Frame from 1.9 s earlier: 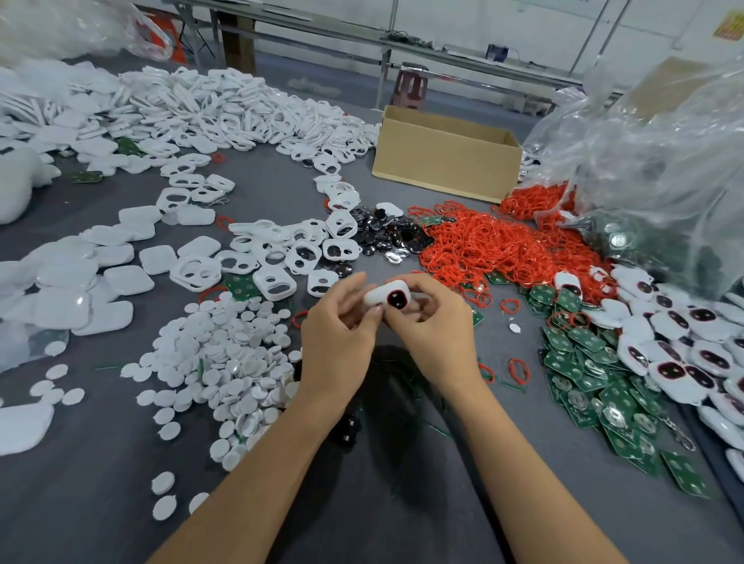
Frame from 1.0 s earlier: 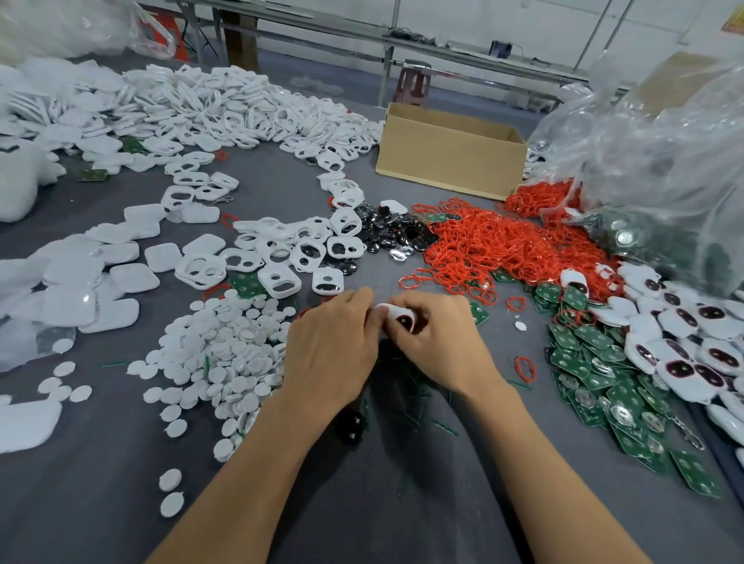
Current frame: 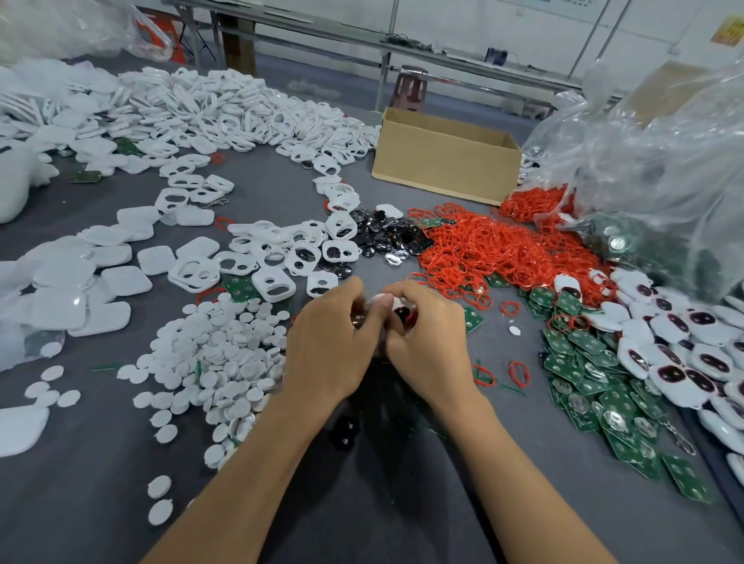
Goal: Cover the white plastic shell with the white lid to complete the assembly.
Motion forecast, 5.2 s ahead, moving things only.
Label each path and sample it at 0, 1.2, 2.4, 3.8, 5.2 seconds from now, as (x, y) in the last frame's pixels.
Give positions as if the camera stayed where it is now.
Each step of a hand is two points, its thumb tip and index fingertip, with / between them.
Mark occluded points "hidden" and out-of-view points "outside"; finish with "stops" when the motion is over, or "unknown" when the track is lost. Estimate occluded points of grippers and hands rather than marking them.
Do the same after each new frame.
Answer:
white plastic shell with lid and dark red-rimmed lens: (395, 312) (380, 302) (382, 300) (381, 338) (366, 301)
left hand: (388, 295)/(361, 318) (375, 305)/(370, 280) (372, 297)/(366, 277) (380, 333)/(387, 318) (370, 312)/(376, 288)
right hand: (391, 312)/(379, 300) (370, 320)/(378, 271) (376, 318)/(379, 274) (328, 282)/(326, 278) (382, 314)/(377, 320)

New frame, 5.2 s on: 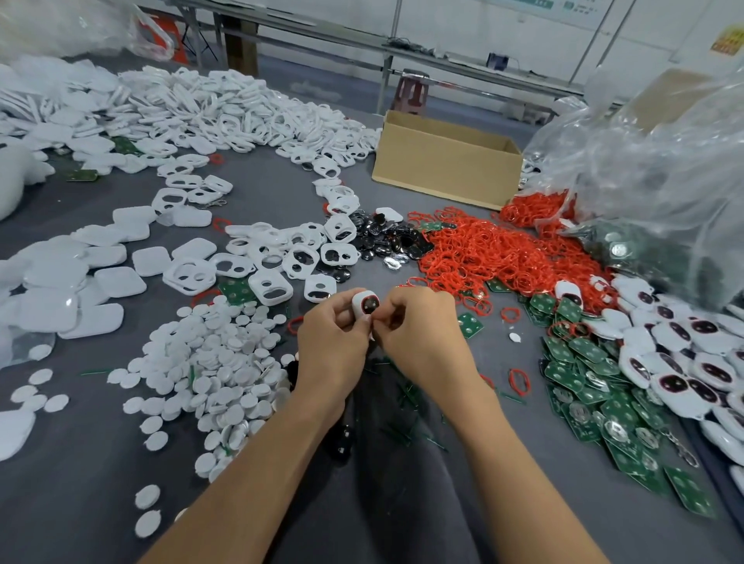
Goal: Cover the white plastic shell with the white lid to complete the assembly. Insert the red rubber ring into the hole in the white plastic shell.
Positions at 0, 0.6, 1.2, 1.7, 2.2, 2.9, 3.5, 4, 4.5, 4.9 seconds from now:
white plastic shell with lid and dark red-rimmed lens: (365, 306) (368, 306) (367, 306) (365, 308) (363, 315) (375, 321) (407, 326) (462, 113) (484, 214) (484, 214)
left hand: (368, 317)/(375, 292) (367, 323)/(381, 297) (365, 325)/(381, 297) (369, 335)/(371, 288) (366, 325)/(371, 292) (361, 321)/(372, 307) (367, 318)/(362, 290) (364, 309)/(361, 289) (368, 311)/(365, 292) (359, 314)/(367, 293)
right hand: (381, 320)/(375, 325) (384, 323)/(374, 326) (383, 325)/(373, 326) (374, 319)/(373, 316) (410, 310)/(394, 301) (386, 329)/(370, 293) (393, 333)/(398, 314) (475, 124)/(495, 85) (443, 254)/(414, 234) (363, 236)/(345, 210)

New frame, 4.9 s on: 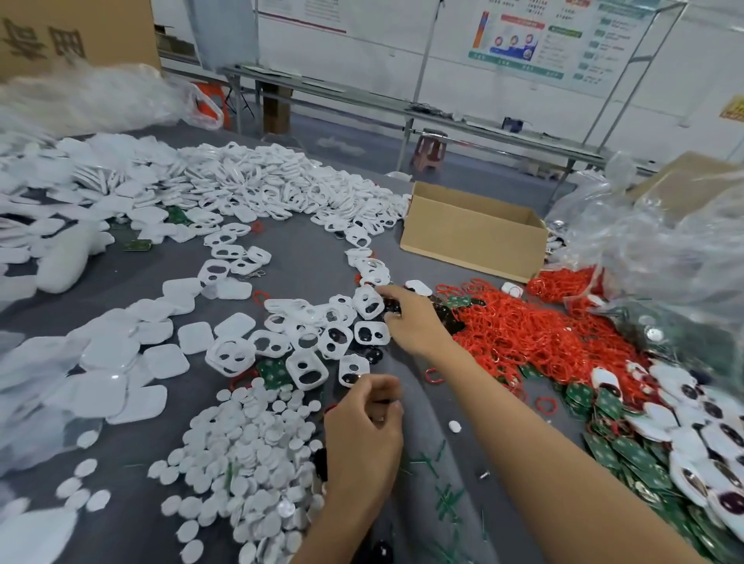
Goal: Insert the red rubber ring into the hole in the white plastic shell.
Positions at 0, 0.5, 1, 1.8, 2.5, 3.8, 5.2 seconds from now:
white plastic shell with two holes: (369, 302) (363, 306) (408, 315) (405, 409) (397, 402) (376, 408) (384, 394)
white plastic shell with two holes: (371, 333) (364, 331) (389, 348) stops
red rubber ring: hidden hidden hidden hidden (499, 365) (421, 390) (426, 384)
left hand: (394, 405)/(404, 387) (388, 410)/(403, 387) (393, 383)/(395, 378) (404, 392)/(407, 392) (412, 399)/(407, 392) (418, 387)/(424, 386) (408, 395)/(409, 351)
right hand: (395, 315)/(378, 287) (363, 322)/(364, 315) (413, 335)/(411, 335) (499, 381)/(492, 366) (494, 366)/(488, 369) (420, 395)/(425, 389) (428, 380)/(431, 378)

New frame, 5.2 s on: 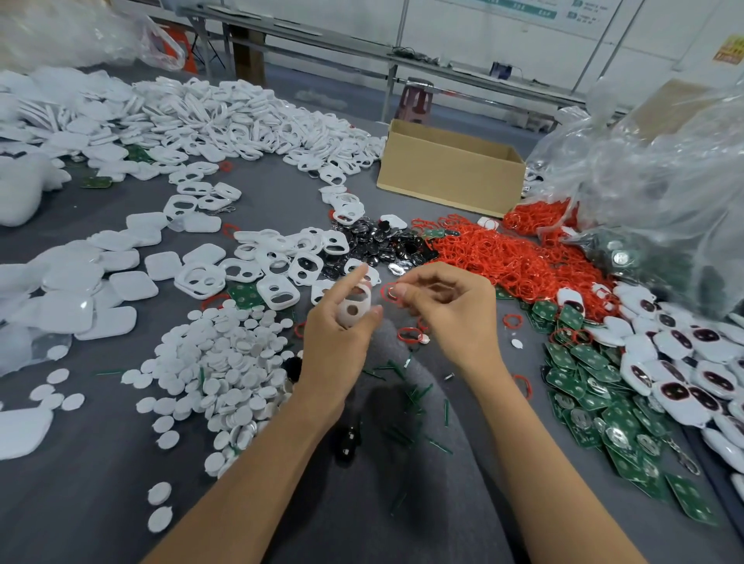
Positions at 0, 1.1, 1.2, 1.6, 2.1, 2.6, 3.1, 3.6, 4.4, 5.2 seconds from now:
white plastic shell with two holes: (352, 305) (378, 317) (378, 317) (376, 318) (385, 313) (377, 314) (377, 309) (375, 311) (366, 312) (370, 317)
red rubber ring: (393, 293) (378, 295) (377, 295) (379, 300) (385, 299) (378, 301) (381, 297) (379, 298) (371, 301) (374, 303)
left hand: (377, 306)/(375, 262) (376, 292)/(400, 292) (372, 290)/(399, 293) (372, 293)/(398, 296) (391, 307)/(408, 295) (380, 300)/(402, 297) (387, 305)/(403, 295) (382, 298)/(401, 295) (360, 292)/(387, 294) (364, 297)/(398, 304)
right hand: (395, 291)/(396, 286) (385, 298)/(383, 293) (385, 298)/(381, 294) (389, 300)/(389, 303) (398, 295)/(388, 293) (401, 302)/(388, 298) (396, 294)/(389, 294) (397, 296)/(386, 294) (381, 289)/(370, 283) (380, 298)/(381, 299)

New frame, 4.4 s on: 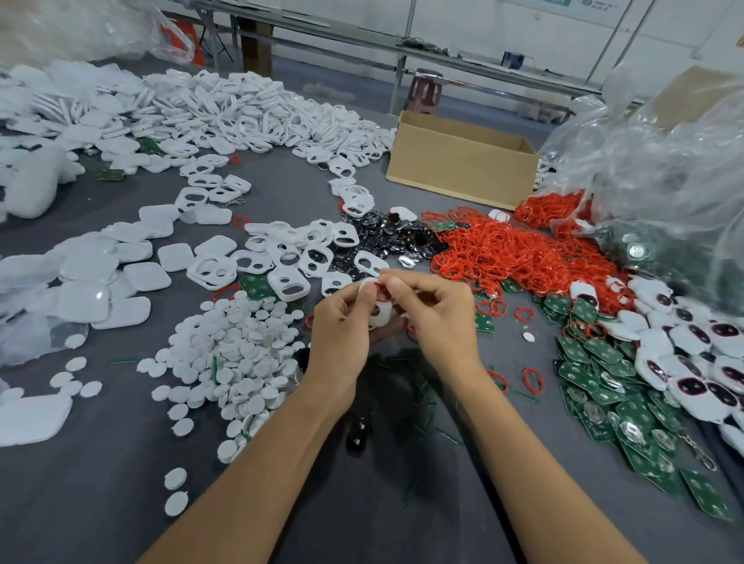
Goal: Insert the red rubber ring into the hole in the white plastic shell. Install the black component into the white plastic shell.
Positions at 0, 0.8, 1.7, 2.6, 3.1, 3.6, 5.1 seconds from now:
white plastic shell with two holes: (377, 303) (381, 308) (380, 309) (378, 311) (390, 313) (388, 309) (369, 289)
left hand: (371, 283)/(398, 285) (375, 289)/(409, 296) (380, 289)/(399, 288) (374, 284)/(401, 297) (386, 292)/(409, 301) (397, 301)/(410, 294) (360, 275)/(366, 277)
right hand: (392, 281)/(381, 274) (391, 290)/(393, 291) (394, 295)/(396, 299) (388, 304)/(385, 279) (397, 311)/(396, 287) (396, 290)/(385, 284) (384, 435)/(384, 416)

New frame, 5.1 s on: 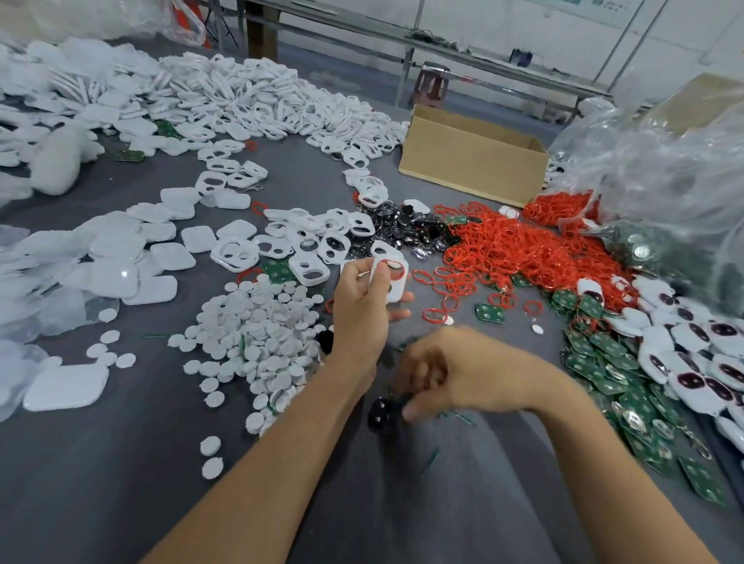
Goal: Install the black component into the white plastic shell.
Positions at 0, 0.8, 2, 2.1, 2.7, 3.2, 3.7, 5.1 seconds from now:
white plastic shell with two holes: (388, 277) (392, 282) (412, 291) (414, 290) (411, 295) (411, 295) (425, 289) (406, 299)
red rubber ring: (392, 271) (394, 270) (417, 281) (418, 280) (416, 289) (415, 289) (429, 281) (395, 300)
glossy black oval component: (382, 414) (433, 287) (417, 281) (418, 280) (416, 289) (415, 289) (429, 281) (395, 300)
left hand: (380, 264)/(385, 266) (387, 265)/(391, 266) (413, 283)/(413, 271) (414, 280)/(411, 273) (409, 289)/(410, 275) (407, 286)/(405, 273) (419, 280)/(416, 266) (395, 301)/(398, 287)
right hand: (403, 415)/(402, 397) (436, 293)/(436, 283) (418, 286)/(415, 275) (421, 284)/(414, 277) (421, 287)/(423, 258) (418, 291)/(421, 258) (438, 277)/(439, 253) (456, 315)/(454, 310)

